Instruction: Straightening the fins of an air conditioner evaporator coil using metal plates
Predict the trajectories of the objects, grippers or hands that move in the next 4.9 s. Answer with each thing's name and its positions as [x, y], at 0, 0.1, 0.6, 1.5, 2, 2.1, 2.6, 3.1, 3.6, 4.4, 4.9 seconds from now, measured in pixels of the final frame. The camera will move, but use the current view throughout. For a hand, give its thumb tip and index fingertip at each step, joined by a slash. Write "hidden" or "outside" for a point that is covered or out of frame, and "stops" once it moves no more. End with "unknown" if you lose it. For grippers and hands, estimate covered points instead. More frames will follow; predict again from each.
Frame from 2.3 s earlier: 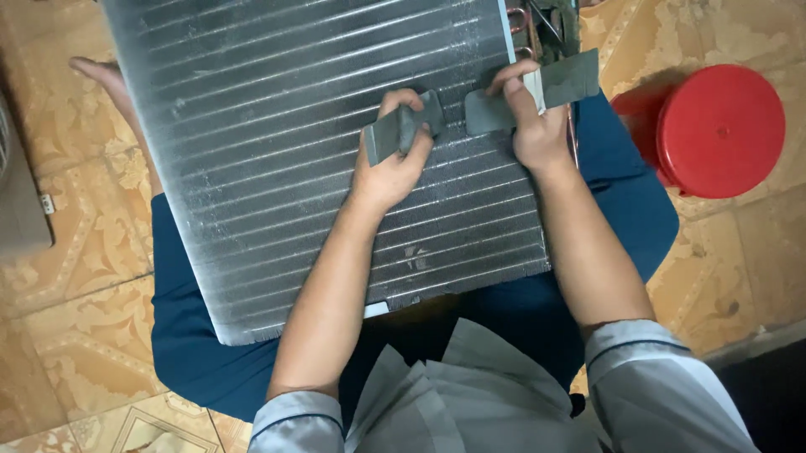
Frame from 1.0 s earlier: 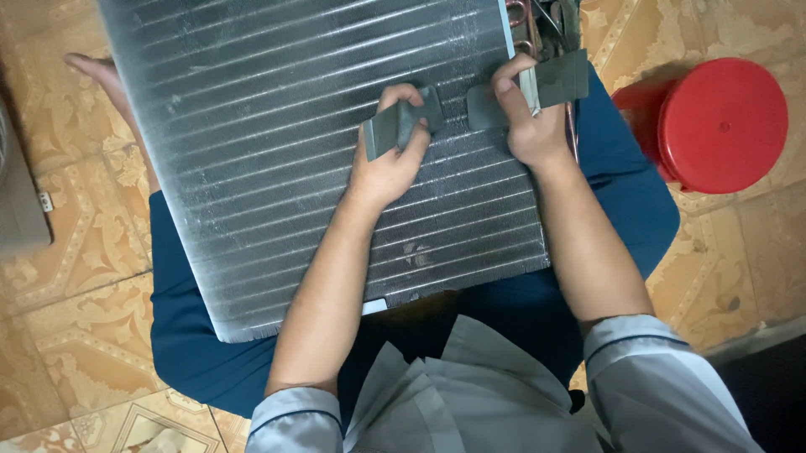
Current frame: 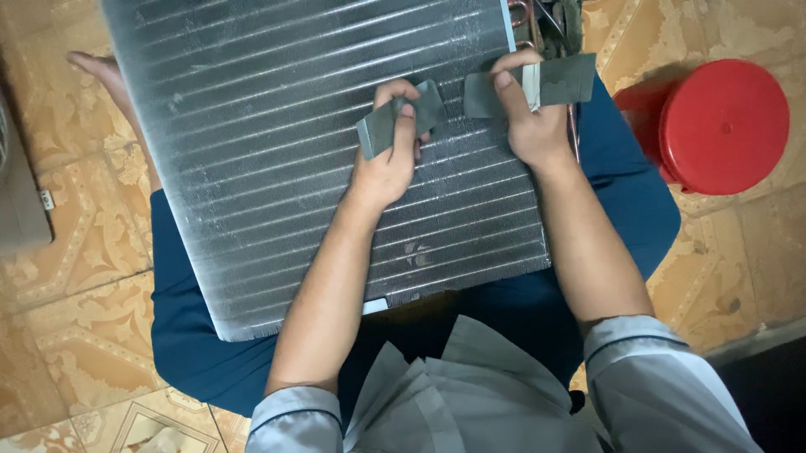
gray metal plate with white tape band: [530, 87] [530, 85] [522, 84] [512, 94] [510, 97] [508, 97] [509, 97] [506, 100] [506, 98] [506, 99] [500, 103]
right hand: [499, 78]/[493, 77] [499, 76]/[492, 71] [495, 76]/[499, 34] [486, 96]/[488, 47] [482, 100]/[485, 51] [482, 101]/[485, 50] [482, 101]/[483, 55] [481, 102]/[481, 61] [481, 102]/[482, 57] [481, 104]/[482, 59] [478, 105]/[476, 63]

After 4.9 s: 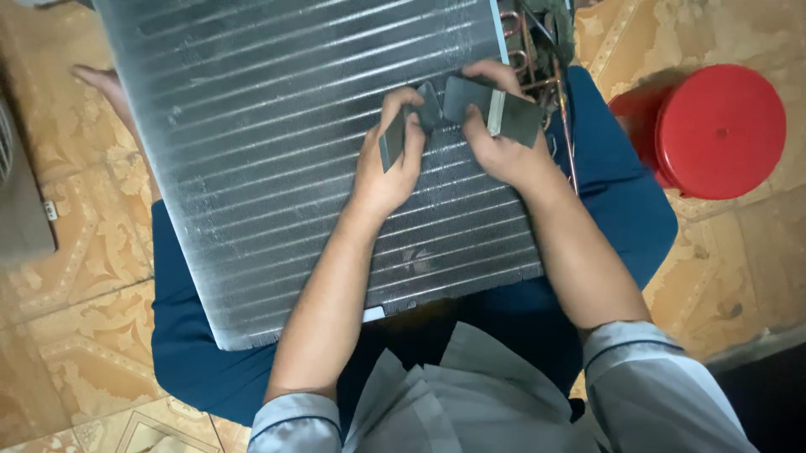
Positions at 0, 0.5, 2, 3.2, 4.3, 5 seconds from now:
plain gray metal plate: [409, 125] [407, 128] [406, 127] [405, 127] [240, 165] [356, 129]
gray metal plate with white tape band: [494, 111] [497, 109] [494, 109] [493, 111] [503, 106] [514, 100]
left hand: [411, 125]/[419, 99] [408, 127]/[417, 102] [409, 123]/[418, 101] [405, 121]/[415, 99] [222, 133]/[235, 166] [370, 126]/[373, 109]
right hand: [472, 113]/[469, 72] [474, 113]/[473, 70] [463, 116]/[464, 68] [464, 118]/[465, 68] [477, 111]/[480, 58] [480, 100]/[492, 45]

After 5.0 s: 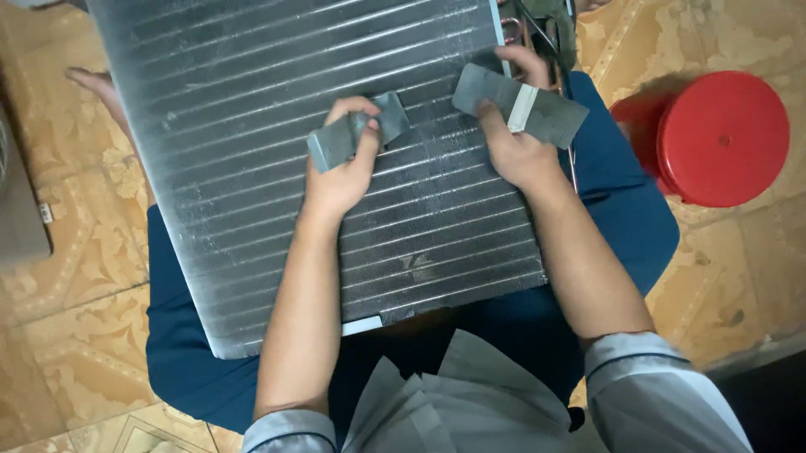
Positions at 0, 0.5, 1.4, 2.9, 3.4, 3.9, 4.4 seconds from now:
plain gray metal plate: [359, 131] [358, 130] [360, 134] [396, 138] [396, 137] [389, 139] [387, 137]
gray metal plate with white tape band: [520, 107] [519, 102] [517, 110] [502, 119] stops
left hand: [373, 129]/[377, 111] [373, 124]/[379, 111] [374, 132]/[379, 117] [406, 148]/[411, 121] [406, 143]/[408, 120] [399, 142]/[402, 121] [397, 140]/[401, 118]
right hand: [485, 106]/[500, 51] [488, 102]/[496, 53] [488, 115]/[489, 69] [475, 126]/[472, 86] [472, 124]/[470, 88] [472, 125]/[466, 86] [476, 123]/[473, 84]

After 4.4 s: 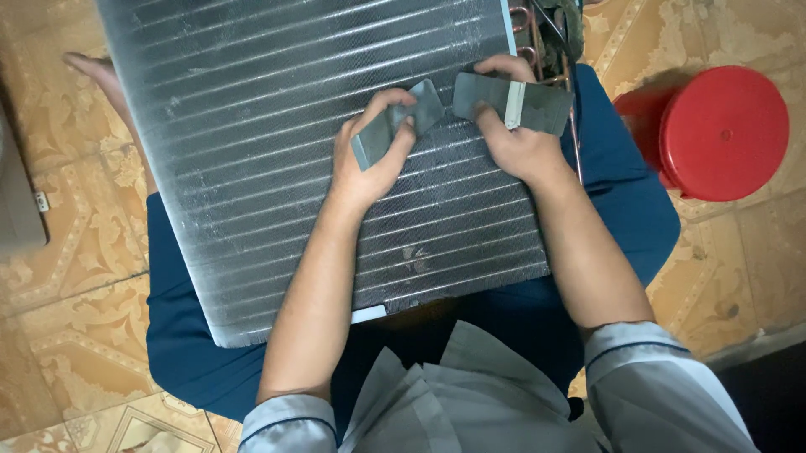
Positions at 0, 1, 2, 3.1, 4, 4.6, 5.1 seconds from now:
left hand: [406, 127]/[410, 104] [409, 132]/[413, 108] [416, 134]/[421, 113] [417, 135]/[421, 114] [412, 129]/[417, 110] [411, 137]/[421, 118] [410, 131]/[412, 112]

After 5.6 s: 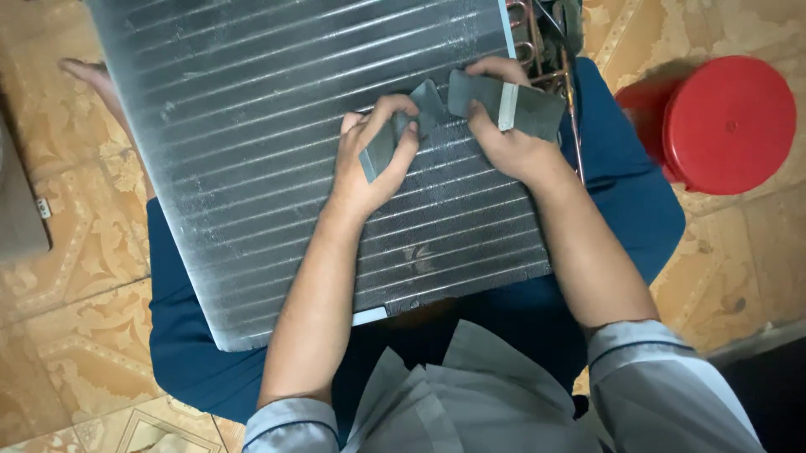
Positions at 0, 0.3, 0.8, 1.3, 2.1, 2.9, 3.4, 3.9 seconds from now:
left hand: [410, 132]/[415, 115] [409, 133]/[414, 116] [406, 129]/[409, 111] [417, 135]/[418, 118] [404, 134]/[407, 114] [405, 133]/[408, 117] [398, 142]/[400, 122] [401, 145]/[402, 131]
right hand: [474, 111]/[474, 71] [473, 112]/[473, 73] [474, 113]/[470, 74] [471, 114]/[469, 77] [475, 110]/[476, 71] [482, 110]/[480, 72] [481, 111]/[481, 71] [460, 123]/[462, 77]

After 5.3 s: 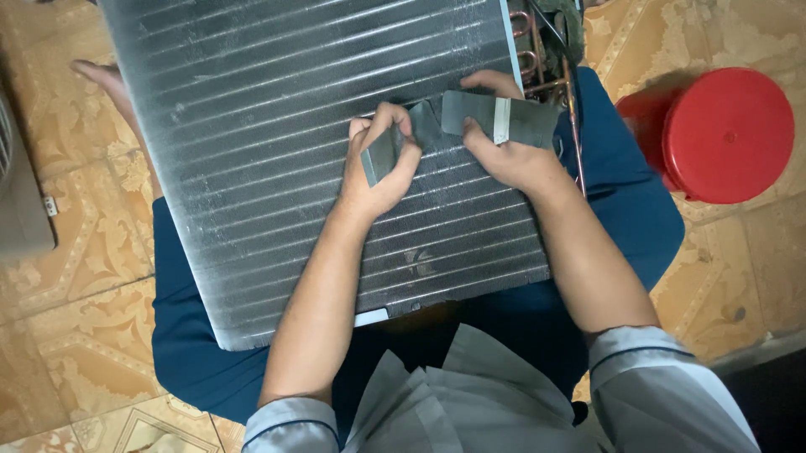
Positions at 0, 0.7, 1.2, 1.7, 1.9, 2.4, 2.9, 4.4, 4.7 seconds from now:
plain gray metal plate: [398, 141] [400, 142] [385, 135] [393, 138] [398, 137] [407, 142] [409, 143] [366, 142] [337, 128]
gray metal plate with white tape band: [500, 121] [496, 128] [523, 109] [548, 99] [543, 105] [517, 116] [506, 121] [551, 92] [497, 62]
left hand: [409, 150]/[407, 133] [406, 149]/[407, 135] [393, 141]/[393, 125] [400, 140]/[406, 122] [404, 139]/[411, 121] [417, 151]/[418, 128] [415, 153]/[415, 126] [334, 119]/[375, 123] [299, 117]/[327, 133]
right hand: [467, 125]/[469, 82] [465, 138]/[461, 82] [489, 113]/[500, 57] [512, 97]/[530, 66] [507, 98]/[520, 75] [486, 124]/[494, 88] [479, 130]/[484, 95] [516, 103]/[529, 74] [465, 78]/[473, 40]

